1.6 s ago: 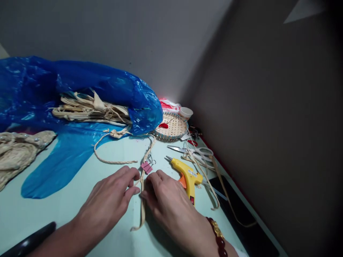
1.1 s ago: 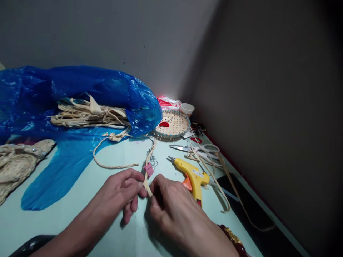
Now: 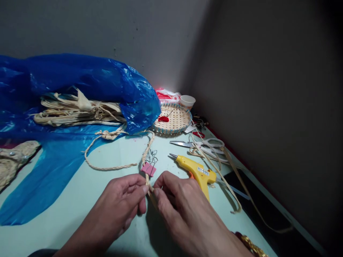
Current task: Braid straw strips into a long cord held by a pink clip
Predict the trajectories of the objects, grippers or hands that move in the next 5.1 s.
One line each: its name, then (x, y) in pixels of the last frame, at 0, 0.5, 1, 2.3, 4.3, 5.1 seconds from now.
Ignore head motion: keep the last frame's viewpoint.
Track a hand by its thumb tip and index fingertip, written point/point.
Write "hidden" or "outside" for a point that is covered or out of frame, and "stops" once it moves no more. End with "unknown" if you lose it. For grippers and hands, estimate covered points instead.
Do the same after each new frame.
pale straw strip: (223, 178) (223, 178) (223, 178) (223, 178) (223, 178) (206, 151)
left hand: (156, 186)/(148, 200) (153, 187)/(151, 197) (154, 190)/(148, 186) (151, 195)/(149, 193) unknown
right hand: (157, 190)/(159, 202) (143, 214)/(139, 219) (155, 187)/(156, 188) (151, 195)/(149, 204) (165, 201)/(163, 206) (213, 152)/(209, 156)

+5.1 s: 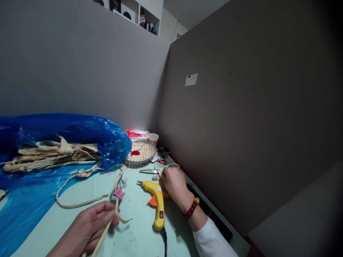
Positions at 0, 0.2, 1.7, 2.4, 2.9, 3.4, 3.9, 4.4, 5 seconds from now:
pale straw strip: (162, 173) (156, 174) (176, 216) (173, 218) (122, 211) (115, 220) (171, 230) (175, 228) (171, 231)
left hand: (123, 208)/(117, 220) (121, 207)/(116, 216) (121, 207)/(120, 208) (121, 205)/(119, 209) (120, 206)/(117, 209) (120, 207)/(117, 209) (120, 206)/(118, 213) (120, 207)/(117, 216) (118, 204)/(115, 219)
right hand: (167, 174)/(166, 177) (159, 177)/(156, 178) (130, 224)/(140, 234) (124, 218)/(130, 236) (126, 208)/(130, 221) (121, 219)/(110, 227) (125, 216)/(123, 226) (128, 221)/(121, 223) (125, 210)/(126, 217)

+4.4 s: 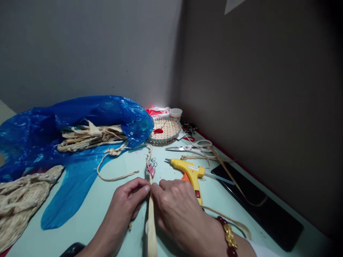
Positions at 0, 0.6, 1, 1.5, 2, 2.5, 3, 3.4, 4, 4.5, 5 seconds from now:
braided straw cord with pink clip: (151, 180) (148, 179) (148, 179) (147, 182) (147, 183) (146, 181) (149, 183) (147, 184) (150, 183) (150, 185) (148, 187)
pale straw strip: (220, 213) (216, 216) (214, 219) (210, 221) (210, 217) hidden hidden hidden hidden (221, 214) hidden
left hand: (152, 185)/(150, 192) (149, 182)/(149, 195) (149, 182)/(148, 193) (149, 182)/(141, 196) (151, 184)/(143, 196) (149, 182)/(147, 196) (146, 194)/(149, 201) (141, 220)/(154, 202) (157, 187)/(152, 191) (156, 191)/(148, 205) unknown
right hand: (162, 198)/(156, 199) (157, 190)/(160, 196) (154, 186)/(151, 188) (154, 198)/(145, 197) (153, 210)/(144, 208) (147, 188)/(148, 205) (154, 190)/(152, 200) (152, 193)/(149, 204) (155, 190)/(151, 202) (160, 202)/(159, 207) (147, 216)/(149, 217)

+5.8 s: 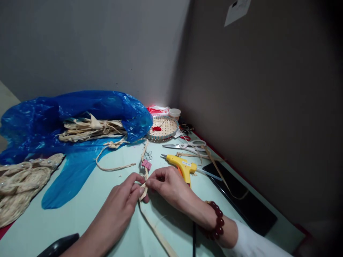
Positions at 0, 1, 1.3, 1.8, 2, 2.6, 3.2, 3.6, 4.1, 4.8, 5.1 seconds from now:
left hand: (146, 184)/(145, 188) (144, 181)/(143, 185) (151, 183)/(145, 192) (149, 185)/(139, 199) (150, 183)/(143, 195) (150, 187)/(145, 198) (147, 188)/(143, 210) (150, 203)/(150, 211) (155, 185)/(151, 193) (153, 190)/(140, 204) (152, 188)/(143, 198)
right hand: (150, 182)/(148, 193) (151, 184)/(146, 192) (153, 185)/(152, 199) (150, 195)/(150, 202) (149, 204)/(145, 203) (146, 187)/(151, 198) (153, 189)/(161, 201) (150, 190)/(160, 197) (152, 187)/(150, 201) (153, 207)/(151, 208) (139, 218)/(142, 215)

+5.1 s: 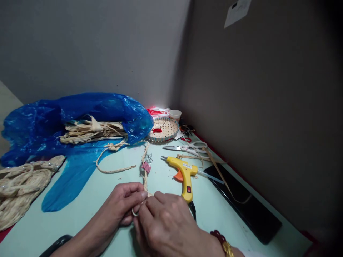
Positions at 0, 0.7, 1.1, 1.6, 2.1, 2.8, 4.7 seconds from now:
left hand: (151, 191)/(143, 201) (143, 192)/(139, 209) (152, 202)/(151, 227) (146, 194)/(144, 203) (150, 194)/(143, 207) (151, 194)/(142, 208) (147, 195)/(140, 206)
right hand: (139, 223)/(141, 220) (151, 189)/(149, 198) (152, 193)/(151, 208) (147, 192)/(145, 202) (155, 195)/(157, 207) (152, 208)/(147, 215) (217, 154)/(210, 149)

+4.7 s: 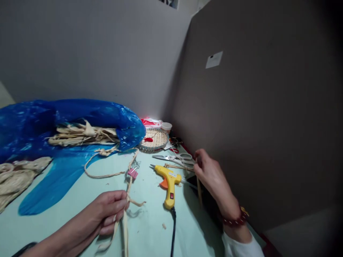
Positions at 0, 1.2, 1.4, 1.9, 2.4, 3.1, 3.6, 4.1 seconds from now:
long tan straw strip: (199, 187) (140, 227) (147, 226) (132, 205) (146, 203) (131, 203) (130, 205) (131, 208)
right hand: (197, 164)/(192, 160) (146, 219)/(141, 227) (146, 221)/(137, 229) (135, 201)/(135, 216) (141, 205)/(143, 212) (135, 203)/(128, 209) (133, 204)/(131, 200) (137, 207)/(136, 210)

